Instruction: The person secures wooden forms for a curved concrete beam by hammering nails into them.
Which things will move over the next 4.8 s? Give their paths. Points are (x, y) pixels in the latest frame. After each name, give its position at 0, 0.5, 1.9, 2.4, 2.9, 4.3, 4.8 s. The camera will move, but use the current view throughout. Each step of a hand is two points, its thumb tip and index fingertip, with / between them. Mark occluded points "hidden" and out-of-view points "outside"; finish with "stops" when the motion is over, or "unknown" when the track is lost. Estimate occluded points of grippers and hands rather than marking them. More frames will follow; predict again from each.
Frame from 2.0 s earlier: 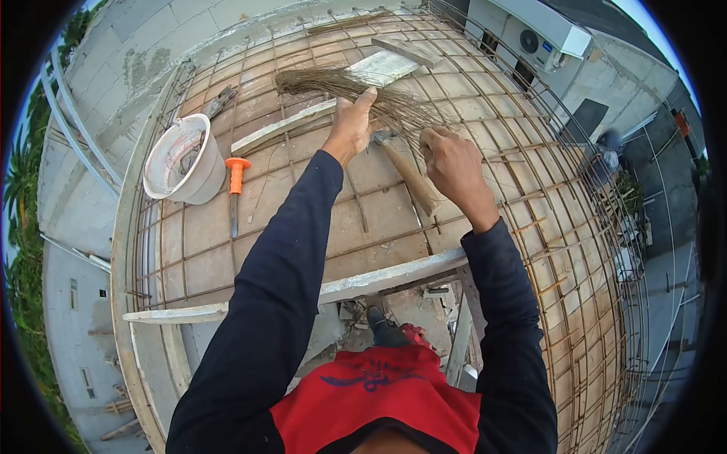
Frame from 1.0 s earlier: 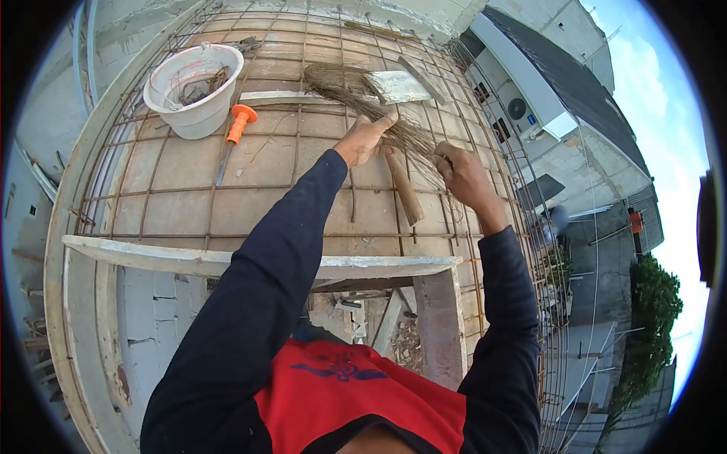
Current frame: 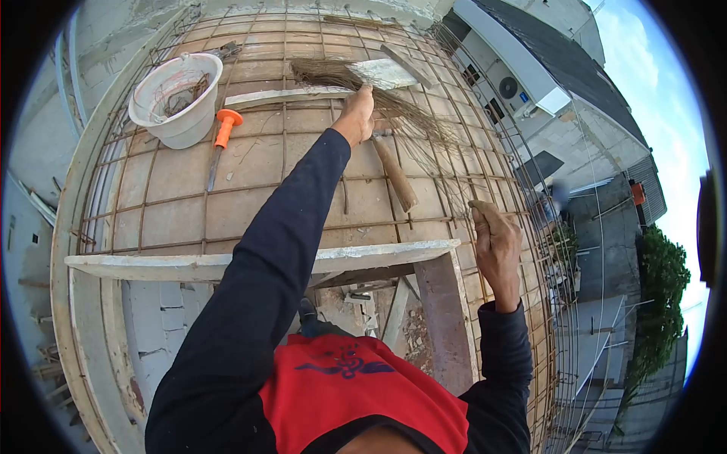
bundle of tie wire: (375, 96) (391, 108) (364, 121) (327, 141) stops
single strand of tie wire: (449, 182) (491, 244) hidden hidden hidden hidden (117, 221)
left hand: (366, 84)/(380, 91) (399, 103)/(410, 108) (330, 90)/(333, 103) unknown
right hand: (478, 212)/(476, 205) (514, 279)/(511, 272) (579, 387)/(576, 382) unknown

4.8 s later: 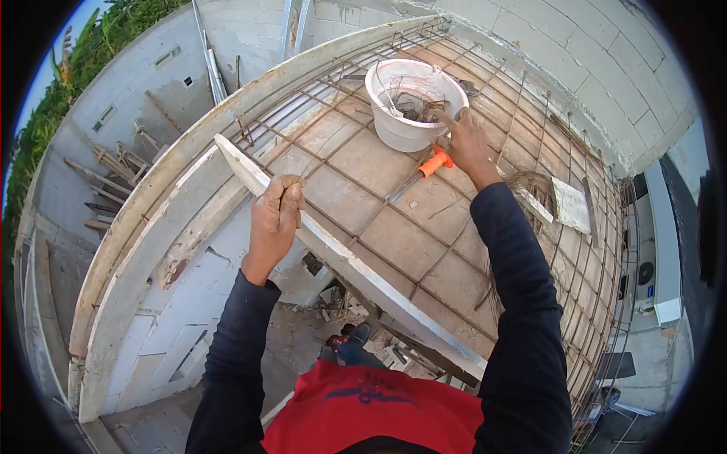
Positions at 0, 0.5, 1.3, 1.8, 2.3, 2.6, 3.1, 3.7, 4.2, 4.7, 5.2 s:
white plastic bucket: (415, 102) (427, 129) (421, 148) (422, 153) (424, 151) (421, 143) (421, 148) (423, 150) (418, 145) (422, 149) (420, 141)
single strand of tie wire: (312, 170) (400, 94) (380, 100) (385, 99) (386, 98) (383, 100) (376, 101) (380, 99) (375, 92) (380, 98) hidden
left hand: (299, 186)/(303, 184) (402, 118)/(379, 117) (389, 149)/(377, 129) (391, 152)/(380, 131) (393, 150)/(382, 130) (391, 138)/(377, 124) (389, 150)/(375, 131) (389, 153)/(373, 131) (385, 145)/(365, 125) (390, 151)/(374, 132) (388, 137)/(375, 127)
right hand: (438, 138)/(441, 115) (434, 185)/(435, 173) (407, 143)/(404, 142) (388, 149)/(385, 147) (388, 151)/(389, 148) (424, 116)/(423, 120) (414, 133)/(407, 126) (393, 151)/(389, 145) (426, 120)/(422, 124) (388, 167)/(389, 162) (419, 126)/(414, 129)

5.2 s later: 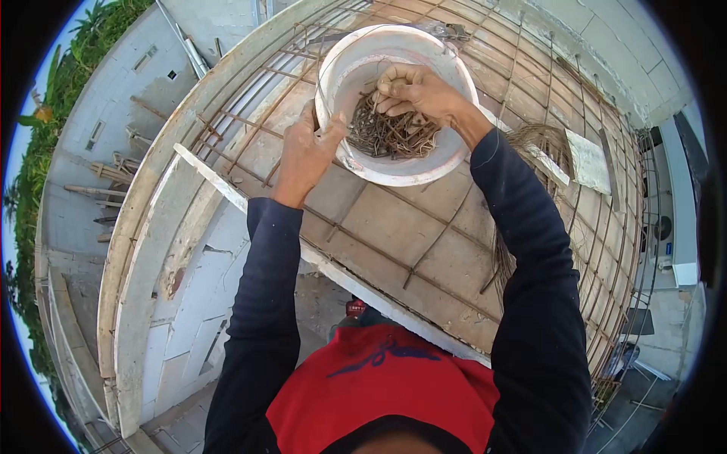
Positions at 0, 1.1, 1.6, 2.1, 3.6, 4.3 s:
bundle of tie wire: (528, 142) (528, 142) (528, 142) (622, 236) hidden hidden
white plastic bucket: (396, 104) (354, 99) stops
claw hammer with wooden handle: hidden (538, 294) (538, 294) (538, 294) (553, 261) (482, 246)
single strand of tie wire: hidden (279, 284) (186, 358) hidden (150, 397) (133, 296)
left hand: (342, 114)/(329, 102) (270, 287)/(280, 270) (126, 310)/(131, 305) (141, 298)/(143, 295) (93, 407)/(94, 405) (108, 348)/(106, 346)
right hand: (387, 89)/(382, 93) (313, 287)/(308, 290) (517, 279)/(546, 252) (615, 271)/(633, 244) (547, 286)/(560, 278) (496, 279)/(528, 262)

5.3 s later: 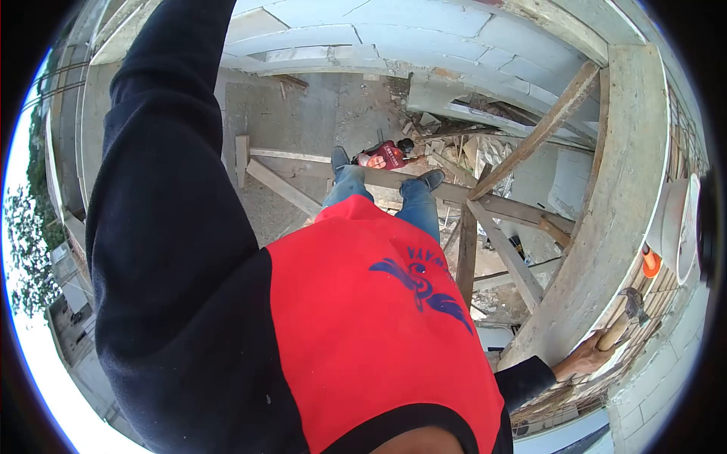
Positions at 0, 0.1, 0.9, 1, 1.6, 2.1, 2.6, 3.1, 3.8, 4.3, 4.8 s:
claw hammer with wooden handle: hidden hidden hidden (619, 327) (618, 340) hidden hidden hidden outside outside outside

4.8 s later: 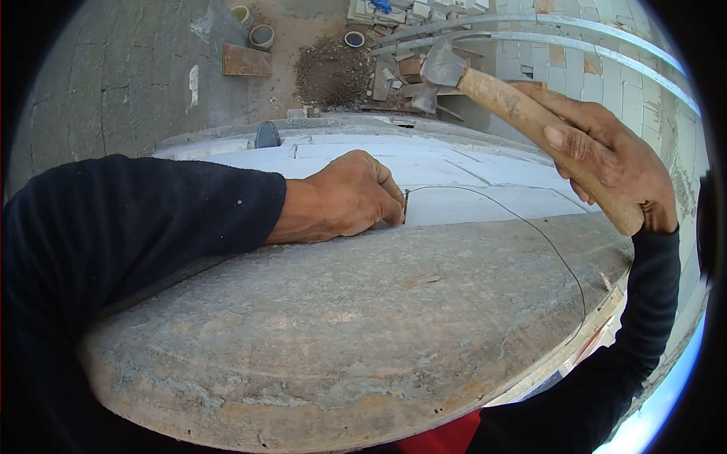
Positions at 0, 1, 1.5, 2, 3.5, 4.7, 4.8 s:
claw hammer with wooden handle: (517, 111) (616, 321) (594, 320) stops
single strand of tie wire: (528, 224) (462, 197) (583, 281) hidden (537, 221) hidden hidden
left hand: (403, 216)/(394, 214) (598, 213)/(534, 208) unknown
right hand: (545, 137)/(520, 111) (618, 342)/(621, 312) (618, 398)/(642, 365) unknown

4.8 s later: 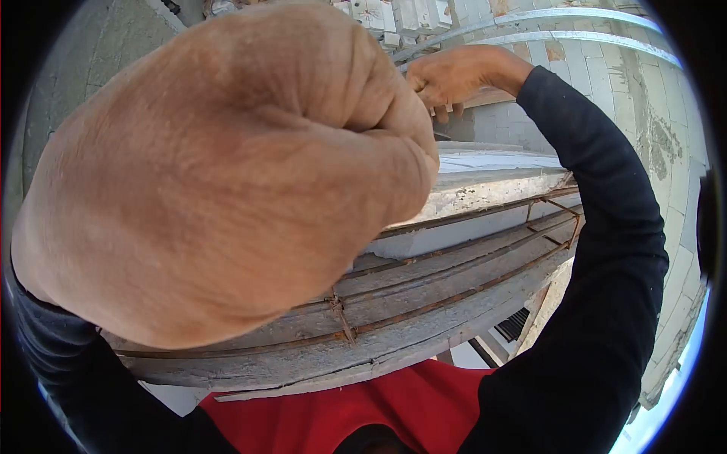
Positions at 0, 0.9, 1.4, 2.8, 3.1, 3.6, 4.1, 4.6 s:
claw hammer with wooden handle: (598, 252) (598, 252) (598, 252) (669, 181) (453, 112) (456, 138) (480, 45) (459, 136)
single strand of tie wire: hidden (471, 193) (427, 251) (461, 195) stops
left hand: (425, 170)/(409, 192) (450, 421)/(480, 417) (406, 347)/(503, 265) (419, 363)/(498, 274) (439, 315)/(483, 253) (462, 315)/(462, 238) (465, 328)/(466, 248) (435, 318)/(475, 249)
right hand: (415, 111)/(418, 112) (533, 386)/(515, 388) (465, 397)/(446, 389) (634, 264)/(651, 216) (518, 133)/(498, 86) (511, 149)/(489, 102) (526, 101)/(509, 71) (516, 129)/(492, 85)

